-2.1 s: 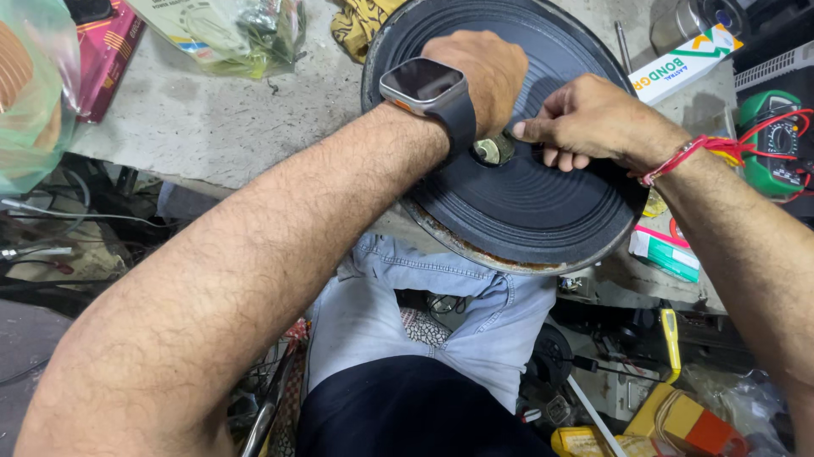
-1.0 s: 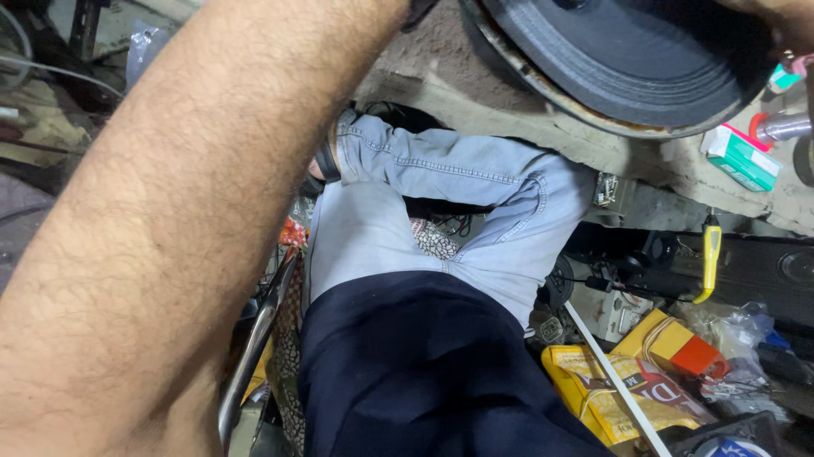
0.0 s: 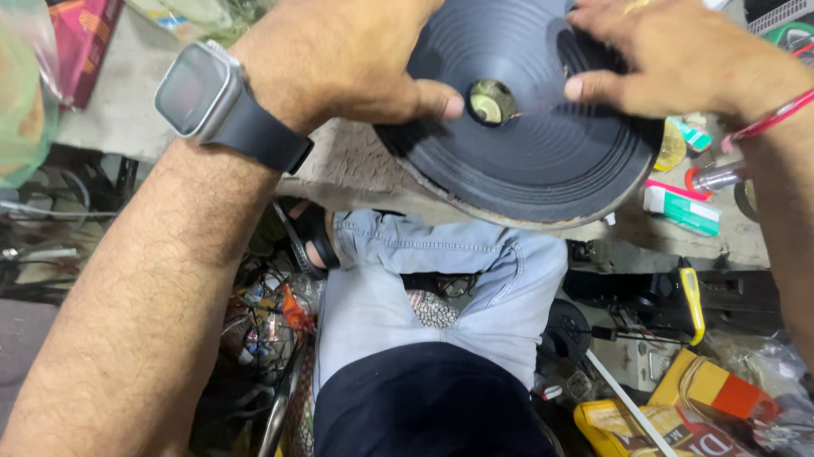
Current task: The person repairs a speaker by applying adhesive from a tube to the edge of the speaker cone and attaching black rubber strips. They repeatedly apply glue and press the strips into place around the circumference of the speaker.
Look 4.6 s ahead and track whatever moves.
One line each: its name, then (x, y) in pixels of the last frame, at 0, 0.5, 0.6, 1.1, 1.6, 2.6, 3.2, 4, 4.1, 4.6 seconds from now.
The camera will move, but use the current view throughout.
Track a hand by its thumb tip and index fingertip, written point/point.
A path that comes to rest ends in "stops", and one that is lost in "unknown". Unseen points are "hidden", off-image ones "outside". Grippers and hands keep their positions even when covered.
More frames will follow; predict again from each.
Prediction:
left hand: (446, 125)/(431, 8) (447, 151)/outside (452, 160)/outside (419, 184)/outside (449, 80)/outside (482, 219)/(451, 96) (474, 312)/(436, 161) (258, 151)/(252, 88) outside outside
right hand: (568, 102)/(572, 13) (582, 88)/outside (575, 103)/outside (581, 170)/(603, 1) outside (660, 266)/(664, 187) (632, 333)/(650, 197) (640, 41)/outside outside outside

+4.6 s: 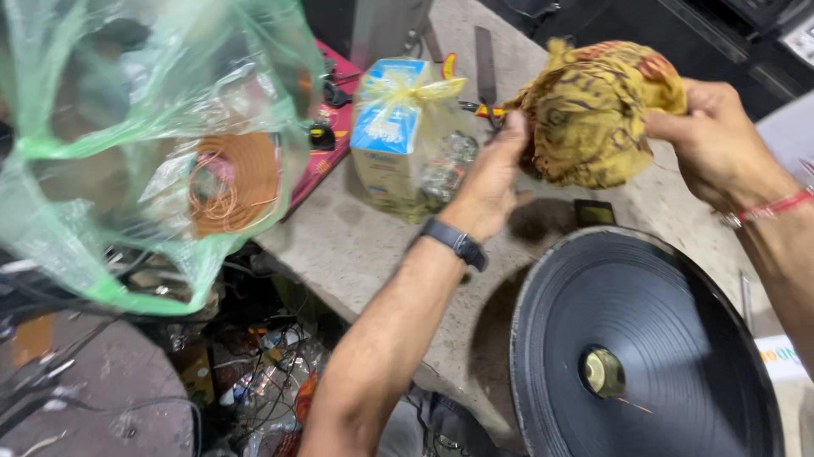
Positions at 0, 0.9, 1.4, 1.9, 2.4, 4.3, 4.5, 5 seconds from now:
yellow patterned cloth: (595, 112) (614, 156) (634, 166) stops
green plastic bag of parts: (159, 146) (159, 146) (177, 78) (203, 56) (186, 0) outside (303, 9) (320, 7)
bunch of black rubber strips: hidden hidden hidden hidden outside hidden (418, 187) (439, 238)
left hand: (511, 128)/(527, 129) (601, 176)/(626, 151) (154, 155)/outside (132, 190)/outside (104, 224)/outside outside outside (410, 229)/(367, 174)

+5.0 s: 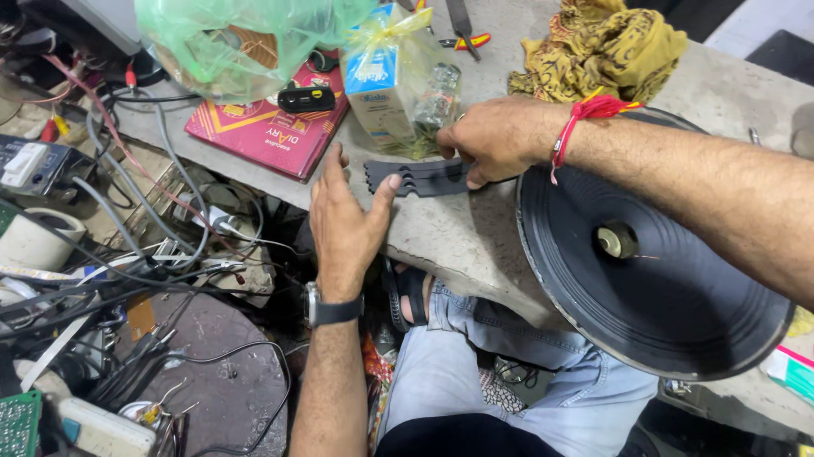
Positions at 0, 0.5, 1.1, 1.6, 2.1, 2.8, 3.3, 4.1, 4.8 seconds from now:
large black speaker: (646, 248) (646, 248) (646, 248) (646, 248) (646, 248) (646, 248) (646, 248) (653, 241) (658, 226)
bunch of black rubber strips: (422, 178) (443, 191) (411, 165) (402, 152) (446, 177) (457, 196) (474, 181) (530, 181) (530, 181)
single curved black rubber strip: hidden hidden hidden hidden hidden (705, 258) (668, 259) outside outside
left hand: (393, 177)/(340, 144) (409, 181)/(389, 125) (407, 153)/(404, 141) (401, 123)/(397, 120) (417, 106)/(416, 93) (457, 120)/(441, 115) (493, 125)/(481, 94) (519, 180)/(520, 183) (491, 244)/(472, 211)
right hand: (473, 187)/(450, 152) (472, 174)/(453, 142) (430, 169)/(441, 153) (435, 142)/(438, 111) (431, 96)/(436, 99) (697, 53)/(690, 41) (659, 137)/(648, 100) (791, 341)/(771, 368) outside

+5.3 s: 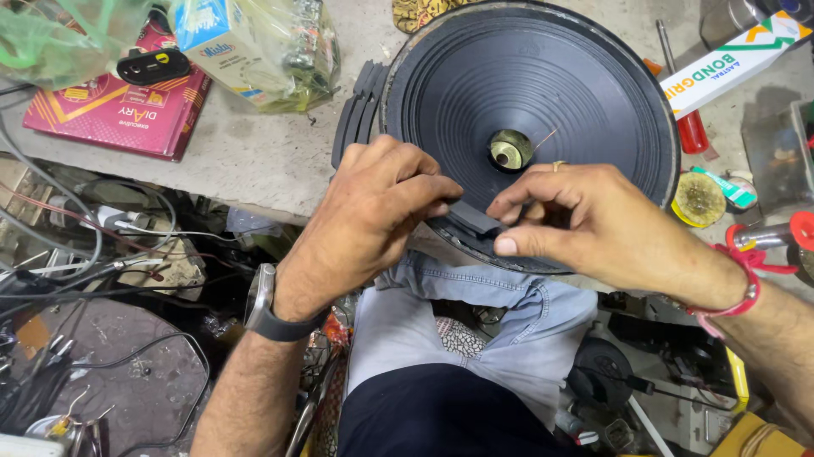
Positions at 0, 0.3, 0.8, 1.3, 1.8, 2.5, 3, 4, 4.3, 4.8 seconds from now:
single curved black rubber strip: (473, 221) (475, 240) (474, 245) (495, 261) (515, 272) (513, 280) (515, 284) (540, 242) (523, 241) (523, 241)
white adhesive tube: hidden hidden hidden hidden hidden hidden hidden (650, 241) (650, 241) (672, 251)
small white tube cap: (642, 281) (642, 281) (642, 281) (642, 281) (642, 281) (642, 281) (642, 281) (642, 281) (642, 281) (658, 297)
left hand: (441, 211)/(459, 193) (426, 217)/(446, 203) (429, 238)/(454, 224) (462, 259)/(482, 237) (469, 264)/(481, 247) (478, 293)/(498, 263) (488, 301)/(505, 277) (527, 262)/(537, 250) (527, 268)/(540, 249) (630, 328)/(616, 286)
right hand: (503, 251)/(493, 219) (506, 267)/(492, 236) (494, 263)/(480, 237) (518, 275)/(506, 233) (587, 293)/(564, 271) (636, 294)/(608, 268) (634, 295)/(614, 274) (662, 242)/(686, 220) (670, 235)/(691, 223) (646, 236)/(652, 237)

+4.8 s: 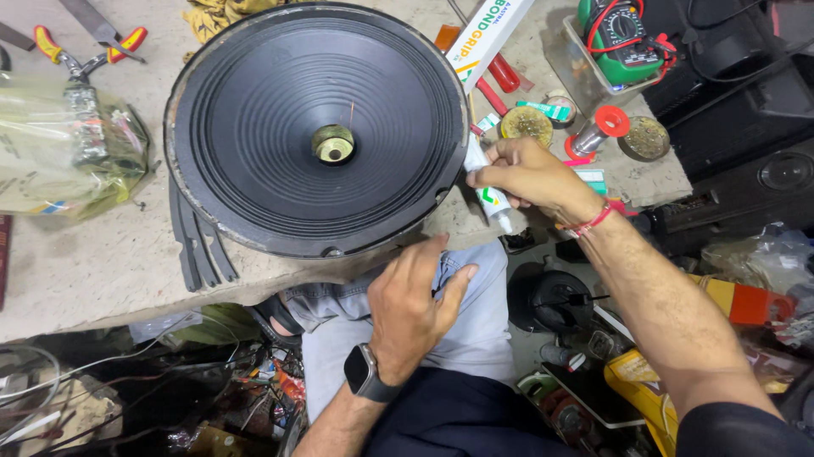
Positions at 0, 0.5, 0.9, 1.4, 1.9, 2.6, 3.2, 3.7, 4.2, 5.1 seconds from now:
single curved black rubber strip: (350, 244) (350, 244) (350, 244) (350, 244) (350, 244) (384, 222) outside outside outside (14, 372)
white adhesive tube: (487, 184) (556, 215) (566, 200) (565, 202) (599, 188) (582, 162) (408, 157) (300, 157) (306, 157) (325, 161)
small white tube cap: (506, 225) (488, 236) (488, 186) hidden hidden hidden hidden hidden hidden hidden
left hand: (473, 269)/(444, 239) (495, 232)/(481, 242) (494, 200)/(483, 179) (496, 177)/(489, 180) (467, 163)/(463, 137) (348, 244)/(346, 235) outside (38, 414)/(41, 395) (70, 413)/(72, 395) (90, 405)/(89, 390)
right hand: (473, 178)/(482, 176) (589, 203)/(556, 199) (593, 202)/(570, 192) (603, 198)/(584, 193) (652, 187)/(596, 184) (651, 160)/(586, 163) (461, 120)/(444, 125) (344, 145)/(353, 133) (353, 153)/(361, 143) (368, 161)/(375, 148)

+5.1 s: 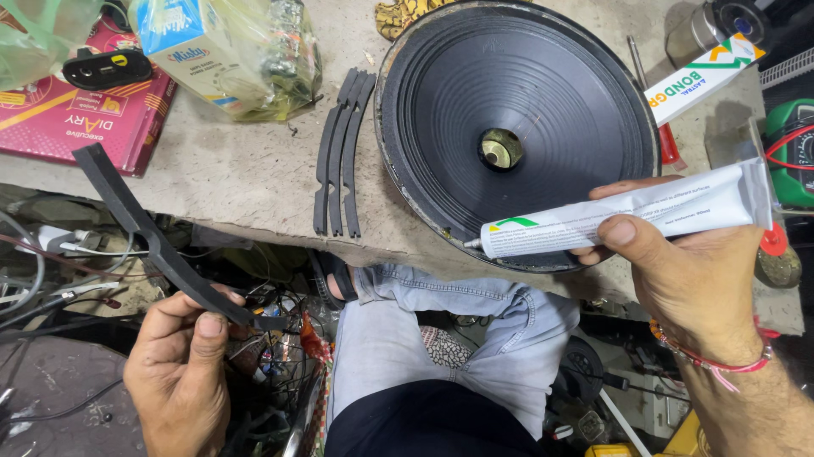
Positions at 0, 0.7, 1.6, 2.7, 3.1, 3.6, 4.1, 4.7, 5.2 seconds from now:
single curved black rubber strip: (155, 248) (184, 243) (208, 249) (206, 247) (193, 260) (195, 263) (195, 260) (196, 262) (192, 266)
white adhesive tube: (621, 216) (620, 221) (634, 236) (685, 221) (683, 208) (685, 223) (725, 225) (753, 216) (725, 216)
left hand: (216, 312)/(215, 296) (217, 313)/(213, 285) (221, 310)/(225, 280) (226, 313)/(232, 288) (215, 319)/(220, 298) (220, 321)/(222, 297) (222, 320)/(224, 301) stops
right hand: (609, 217)/(604, 202) (594, 230)/(594, 201) (607, 245)/(606, 221) (649, 225)/(641, 212) (655, 214)/(645, 201) (651, 237)/(644, 214) (693, 235)/(693, 216) (716, 228)/(710, 212) (687, 226)/(682, 210)

